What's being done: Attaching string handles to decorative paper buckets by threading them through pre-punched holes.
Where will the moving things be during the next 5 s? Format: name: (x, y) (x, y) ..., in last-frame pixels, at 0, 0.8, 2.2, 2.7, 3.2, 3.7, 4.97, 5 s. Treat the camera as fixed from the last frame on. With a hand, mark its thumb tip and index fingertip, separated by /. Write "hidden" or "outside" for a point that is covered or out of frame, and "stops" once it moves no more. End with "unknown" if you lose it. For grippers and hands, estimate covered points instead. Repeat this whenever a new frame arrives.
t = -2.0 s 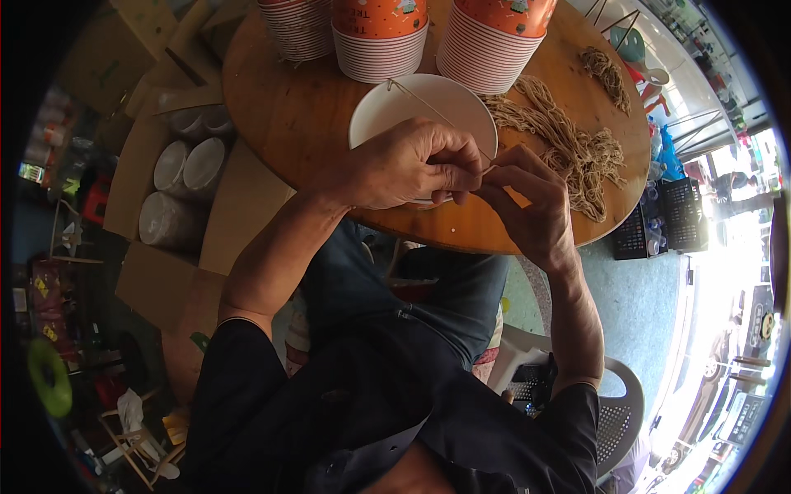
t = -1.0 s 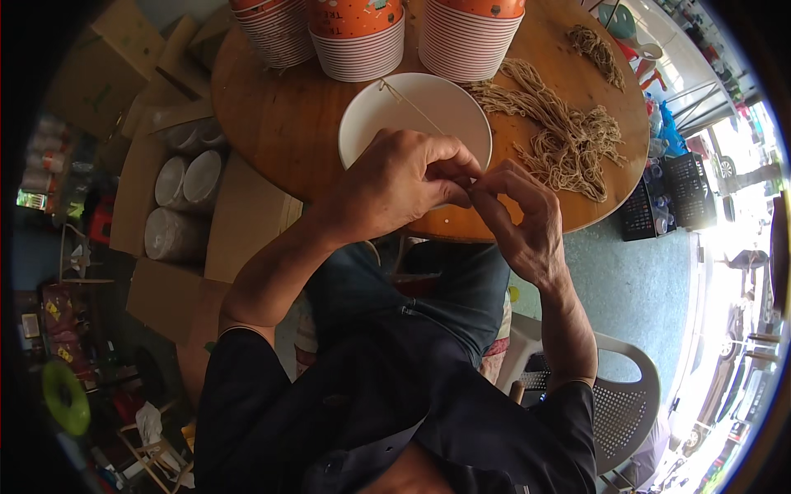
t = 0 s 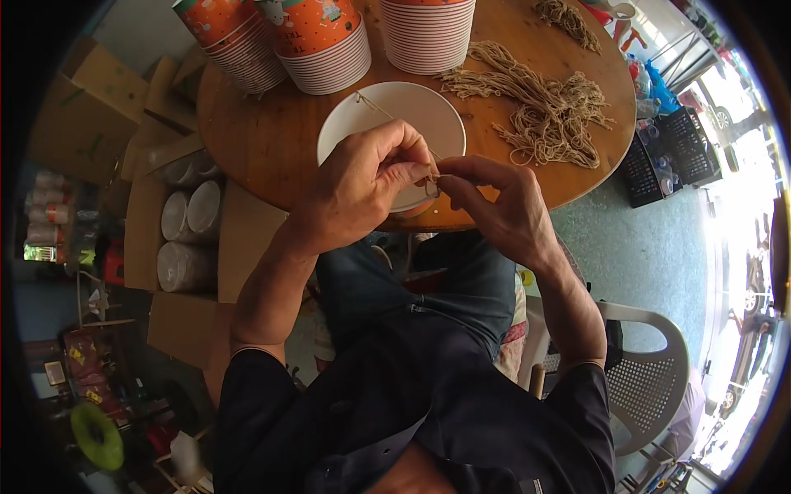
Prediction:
piece of tan twine: (426, 163) (401, 128) (436, 157) (394, 121) (398, 122) (400, 123) (419, 134) (419, 134)
left hand: (428, 166)/(424, 168) (439, 173)/(434, 169) (434, 170)/(436, 171) (440, 166)/(439, 167) (447, 165)/(443, 171) (448, 163)/(443, 167) (453, 180)/(451, 171) (453, 179)/(451, 171)
right hand: (451, 180)/(442, 171) (447, 188)/(445, 177) (449, 187)/(449, 176) (445, 185)/(449, 170) (448, 186)/(445, 181) (461, 184)/(449, 180) (466, 176)/(454, 181) (466, 175)/(454, 181)

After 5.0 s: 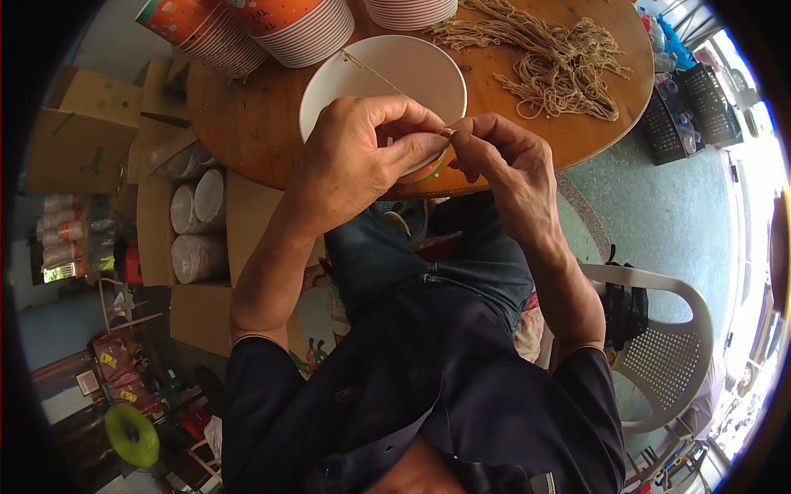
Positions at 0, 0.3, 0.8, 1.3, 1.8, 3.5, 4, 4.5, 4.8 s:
orange Halloween paper bucket: (383, 99) (384, 97) (387, 98) (387, 101) (389, 100) hidden outside stops
piece of tan twine: (400, 93) (399, 88) (405, 93) (423, 113) (430, 108) hidden hidden hidden hidden
orange Halloween paper bucket: (281, 12) (281, 12) (281, 12) (281, 12) (281, 12) (281, 12) (281, 12) (281, 12) outside
left hand: (444, 140)/(443, 131) (433, 130)/(435, 130) (440, 135)/(434, 138) (433, 136)/(427, 142) (433, 149)/(427, 146) unknown
right hand: (461, 134)/(449, 141) (472, 125)/(452, 129) (460, 134)/(453, 140) (473, 130)/(465, 143) (492, 120)/(479, 133) (349, 212)/(335, 195) (352, 273)/(342, 263) (349, 314)/(338, 310) (348, 309)/(337, 305)

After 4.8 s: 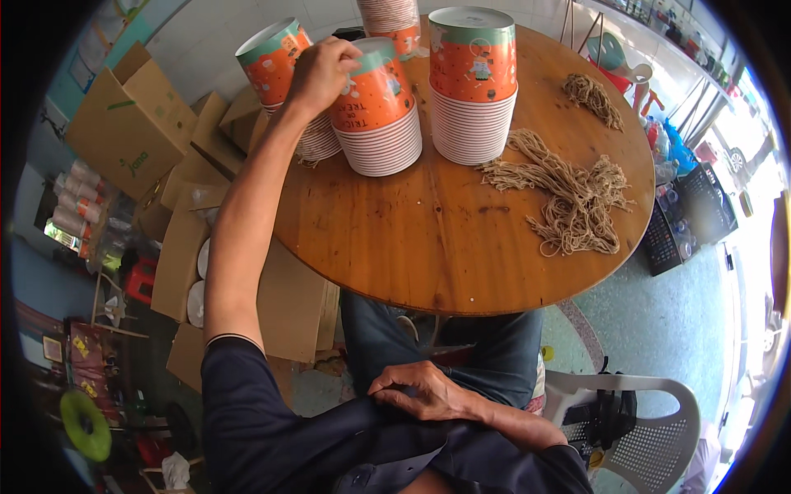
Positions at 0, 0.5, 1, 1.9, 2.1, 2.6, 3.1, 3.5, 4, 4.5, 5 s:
orange Halloween paper bucket: (371, 86) (367, 42) (374, 132) (362, 180) (343, 167) (314, 167) (328, 179) stops
orange Halloween paper bucket: hidden hidden (452, 155) (484, 198) (560, 194) (452, 223) (444, 222) stops
piece of tan twine: hidden hidden hidden hidden hidden hidden hidden hidden hidden (549, 245) (552, 275)
left hand: (354, 62)/(355, 55) (333, 27)/(332, 18) (284, 146)/(274, 127) (308, 209)/(308, 199) (298, 205)/(307, 194) (298, 207)/(298, 193) (271, 214)/(263, 200) (312, 236)/(306, 224) (419, 278)/(418, 254) (442, 306)/(442, 293) (486, 321)/(485, 305)
right hand: (385, 394)/(375, 390) (392, 354)/(385, 351) (430, 272)/(446, 228) (550, 245)/(527, 240) (589, 265)/(583, 253) (433, 280)/(437, 269) (424, 416)/(433, 402) outside/(479, 478) (529, 482)/(509, 473) (538, 258)/(547, 252) (495, 327)/(504, 323)

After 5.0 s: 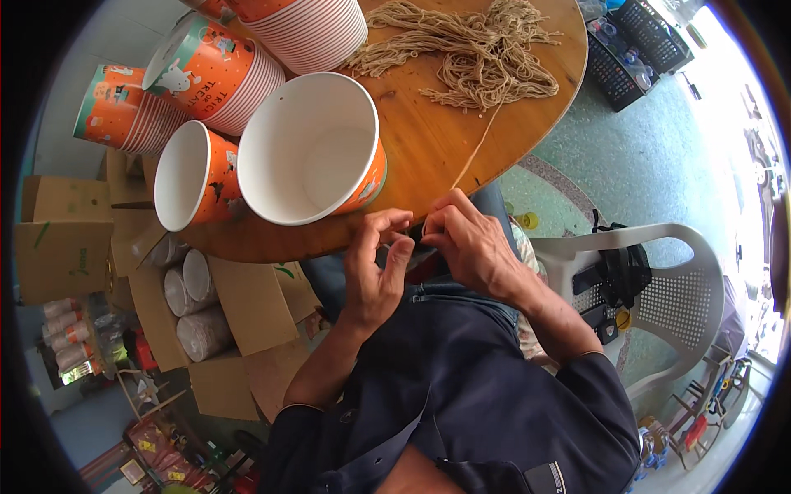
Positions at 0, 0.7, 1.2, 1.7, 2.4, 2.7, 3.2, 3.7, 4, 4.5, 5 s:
orange Halloween paper bucket: (311, 149) (311, 149) (311, 149) (311, 149) (318, 158) (321, 188) (334, 194) stops
piece of tan twine: (477, 148) (459, 168) (451, 180) (456, 179) (459, 166) (364, 199) (338, 161) (340, 157) (339, 157) (337, 161) (356, 144)
left hand: (412, 236)/(407, 216) (438, 250)/(439, 229) (422, 254)/(424, 257) (405, 267)/(406, 272) (294, 189)/(290, 174) (279, 186)/(279, 164) (289, 198)/(290, 173) (292, 198)/(293, 180) (290, 193)/(285, 176) (284, 204)/(285, 174) (305, 207)/(292, 179)
right hand: (431, 237)/(439, 228) (448, 202)/(432, 229) (462, 216)/(453, 195) (430, 268)/(425, 260) (401, 228)/(403, 221) (376, 203)/(377, 196) (354, 169)/(351, 156) (357, 167)/(353, 156) (356, 166)/(357, 156) (352, 174)/(352, 162) (370, 156)/(370, 143)

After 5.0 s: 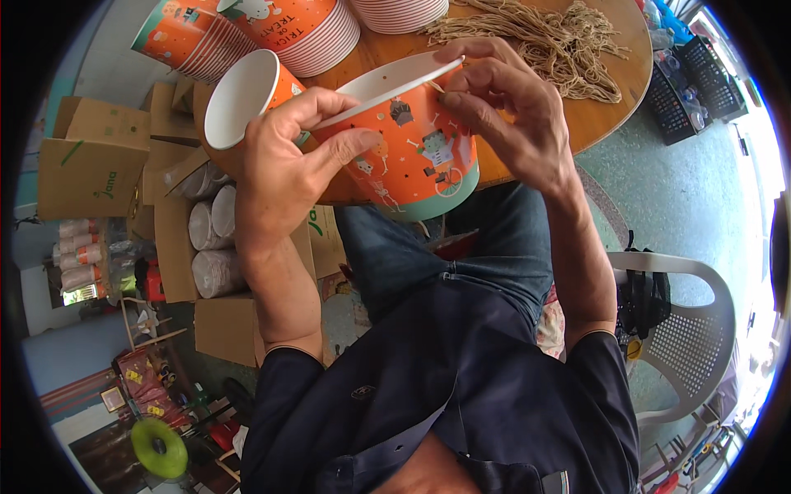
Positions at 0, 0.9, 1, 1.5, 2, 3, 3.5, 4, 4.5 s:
orange Halloween paper bucket: (402, 138) (392, 91) (393, 91) (391, 91) (392, 94) (399, 93) (393, 95) (394, 90) (409, 82)
piece of tan twine: (439, 88) (518, 129) (522, 132) (518, 128) (523, 126) (533, 125) (536, 126) (510, 120) (545, 116)
left hand: (376, 134)/(367, 107) (424, 151)/(401, 137) (425, 152)/(403, 138) (423, 154)/(403, 139) (420, 158)/(405, 141) (417, 139)/(426, 114) (433, 132)/(431, 133) (393, 87)/(404, 99) (473, 114)/(464, 119)
right hand: (451, 101)/(452, 91) (445, 157)/(451, 160) (444, 156)/(449, 160) (443, 155)/(445, 159) (442, 156)/(445, 162) (446, 151)/(447, 157) (454, 148)/(453, 156) (450, 149)/(446, 147) (493, 162)/(491, 152)

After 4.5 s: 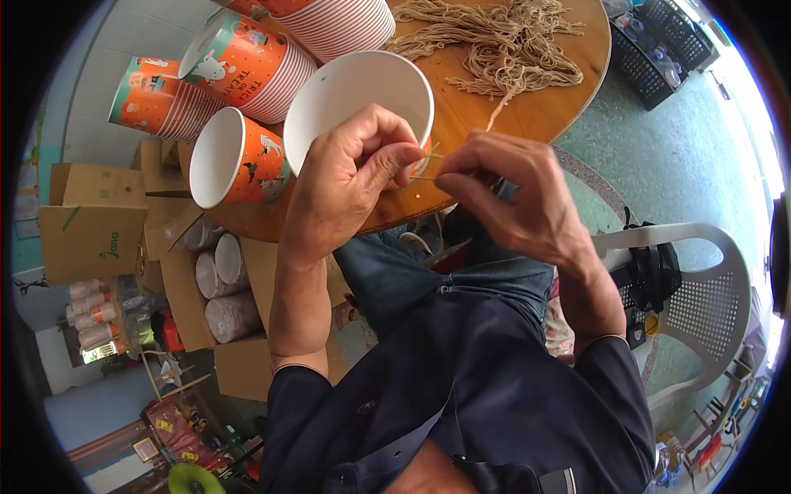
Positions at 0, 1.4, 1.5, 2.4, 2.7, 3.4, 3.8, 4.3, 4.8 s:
orange Halloween paper bucket: (360, 119) (366, 118) (366, 118) (372, 115) (370, 117) (363, 114) (379, 115) stops
piece of tan twine: (491, 123) (439, 132) (439, 132) (430, 167) (432, 163) (427, 154) (451, 166) (446, 170) (419, 168)
left hand: (419, 140)/(413, 146) (419, 150)/(416, 161) (419, 150)/(416, 162) (429, 177)/(428, 138) (422, 166)/(419, 151) (415, 152)/(411, 149) (406, 150)/(402, 151) (410, 151)/(407, 160) (413, 153)/(410, 154)
right hand: (448, 183)/(445, 172) (424, 180)/(429, 163) (425, 179)/(430, 163) (436, 171)/(437, 175) (439, 161)/(431, 163) (421, 167)/(430, 167) (428, 170)/(430, 165) (428, 174)/(433, 164) (427, 172)/(434, 170)

